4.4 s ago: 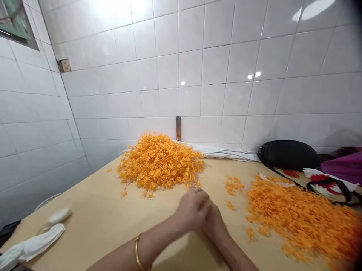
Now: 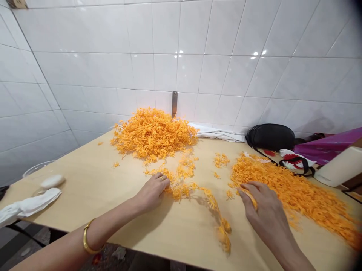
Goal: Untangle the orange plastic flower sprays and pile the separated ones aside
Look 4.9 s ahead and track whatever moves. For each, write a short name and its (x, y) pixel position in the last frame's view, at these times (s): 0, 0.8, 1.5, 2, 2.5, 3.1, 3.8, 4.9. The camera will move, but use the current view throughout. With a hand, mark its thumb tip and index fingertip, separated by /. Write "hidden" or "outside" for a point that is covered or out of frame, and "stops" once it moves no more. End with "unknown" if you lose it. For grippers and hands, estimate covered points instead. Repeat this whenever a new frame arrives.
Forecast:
tangled orange plastic flower spray: (192, 190) (178, 202) (159, 184) (179, 191) (196, 178) (193, 182) (228, 161) hidden
left hand: (158, 190)/(166, 193) (170, 185)/(169, 182) (163, 184)/(161, 187) (182, 160)/(184, 161) (176, 160)/(174, 151) (165, 188)/(165, 195) (166, 182)/(157, 167) (140, 162)/(139, 166)
right hand: (243, 191)/(240, 187) (182, 173)/(179, 167) (217, 163)/(218, 162) (216, 152)/(215, 153) (210, 157)/(210, 162) (199, 168)/(200, 172) (228, 156)/(225, 154) unknown

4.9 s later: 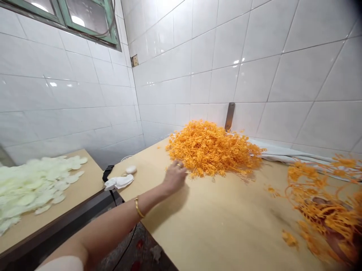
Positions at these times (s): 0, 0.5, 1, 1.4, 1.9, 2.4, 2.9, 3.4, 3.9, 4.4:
tangled orange plastic flower spray: hidden outside outside outside outside (248, 248) (235, 227) (239, 221) (240, 229) (234, 228)
left hand: (188, 173)/(186, 178) (200, 188)/(200, 193) outside/(304, 231) outside/(333, 216) (206, 201)/(203, 196) unknown

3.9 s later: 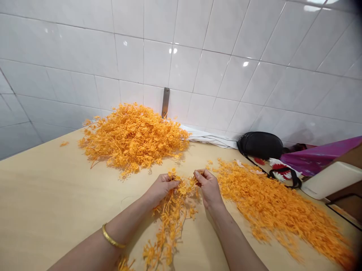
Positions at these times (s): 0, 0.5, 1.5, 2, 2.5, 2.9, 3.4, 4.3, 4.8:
tangled orange plastic flower spray: (173, 215) (167, 217) (167, 216) stops
left hand: (184, 182)/(180, 186) (183, 182)/(180, 187) (180, 186)/(176, 190) (176, 178)/(174, 180) (177, 177)/(175, 179) (181, 178)/(177, 181) (182, 186)/(176, 191) (176, 173)/(173, 176) (178, 175)/(171, 182)
right hand: (196, 171)/(197, 175) (204, 167)/(206, 172) (204, 166)/(203, 177) (215, 167)/(212, 164) (191, 182)/(188, 176) (195, 176)/(195, 178) (191, 179)/(191, 181) (192, 179)/(192, 179) (196, 181)/(202, 189)

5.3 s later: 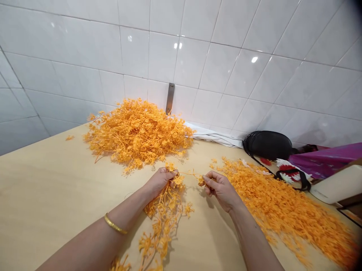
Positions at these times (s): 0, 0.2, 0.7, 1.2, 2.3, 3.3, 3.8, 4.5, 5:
tangled orange plastic flower spray: (166, 215) (166, 216) (168, 215) (165, 221) (173, 208) (189, 216) (186, 218) stops
left hand: (181, 171)/(175, 176) (179, 170)/(175, 174) (182, 169)/(179, 176) (183, 175)/(176, 178) (170, 163)/(161, 152) (187, 179)/(180, 185) (190, 175)/(183, 186) (186, 178)/(188, 183) (186, 175)/(181, 184)
right hand: (203, 176)/(206, 180) (211, 172)/(212, 172) (186, 179)/(187, 181) (212, 201)/(223, 213) (201, 164)/(200, 173) (187, 174)/(189, 178) (190, 169)/(192, 175) (189, 174)/(189, 175) (190, 180)/(191, 178)

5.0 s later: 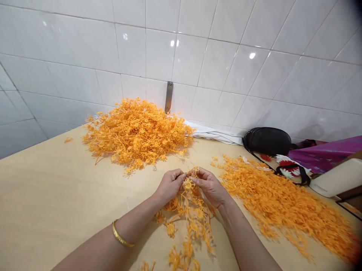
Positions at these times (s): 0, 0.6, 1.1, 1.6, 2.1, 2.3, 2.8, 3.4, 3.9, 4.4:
tangled orange plastic flower spray: (188, 217) (185, 218) (185, 219) (185, 220) (181, 220) (176, 220) (183, 214) (184, 219) (183, 215) (181, 222)
left hand: (188, 174)/(183, 184) (189, 182)/(184, 186) (190, 176)/(182, 185) (191, 179)/(183, 186) (188, 178)/(179, 186) (186, 178)/(176, 185) (184, 170)/(180, 179) (188, 175)/(183, 184) (181, 168)/(177, 176) (181, 169)/(176, 177)
right hand: (192, 179)/(193, 178) (195, 171)/(196, 174) (199, 166)/(193, 173) (198, 168)/(199, 176) (197, 173)/(200, 180) (232, 160)/(232, 168) (198, 170)/(196, 174) (188, 174)/(194, 183) (241, 168)/(240, 163) (179, 174)/(182, 183)

